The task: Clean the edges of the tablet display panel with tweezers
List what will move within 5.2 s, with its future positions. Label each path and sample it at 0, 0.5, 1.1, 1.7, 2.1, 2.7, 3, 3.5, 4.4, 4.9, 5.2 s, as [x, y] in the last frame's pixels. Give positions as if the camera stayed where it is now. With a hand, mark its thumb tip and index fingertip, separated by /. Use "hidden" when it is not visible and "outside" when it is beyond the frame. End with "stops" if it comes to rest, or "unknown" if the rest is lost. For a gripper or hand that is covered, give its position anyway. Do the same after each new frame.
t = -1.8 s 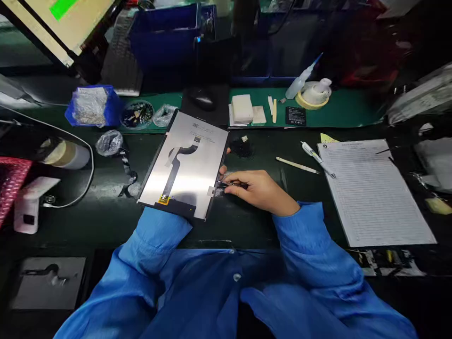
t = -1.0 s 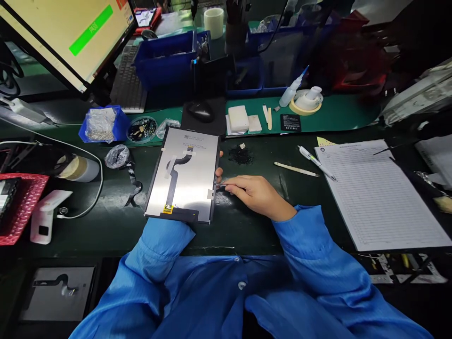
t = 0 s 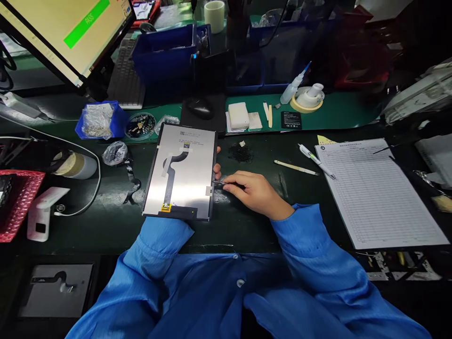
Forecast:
left hand: [188, 147]/[218, 150] [189, 148]/[216, 149] [185, 149]/[216, 149] [180, 147]/[215, 149] stops

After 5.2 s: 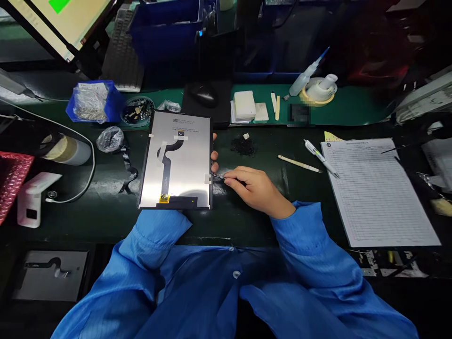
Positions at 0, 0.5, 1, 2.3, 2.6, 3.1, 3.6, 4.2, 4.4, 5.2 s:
left hand: [177, 134]/[213, 138] [172, 134]/[213, 136] [176, 132]/[214, 136] [170, 134]/[212, 136] [169, 136]/[212, 135] [168, 138]/[213, 137] unknown

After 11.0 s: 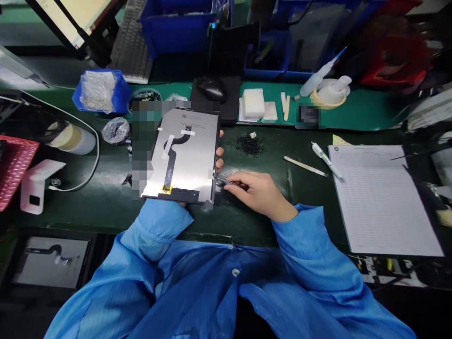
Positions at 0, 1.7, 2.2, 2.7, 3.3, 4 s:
metal tweezers: [230, 183] [232, 184] [231, 182] [231, 185] [231, 186] [232, 170]
right hand: [227, 186]/[225, 185] [226, 188]/[223, 185] [226, 185]/[223, 181] [227, 185]/[222, 186] [229, 185]/[223, 188] [237, 171]/[230, 171]

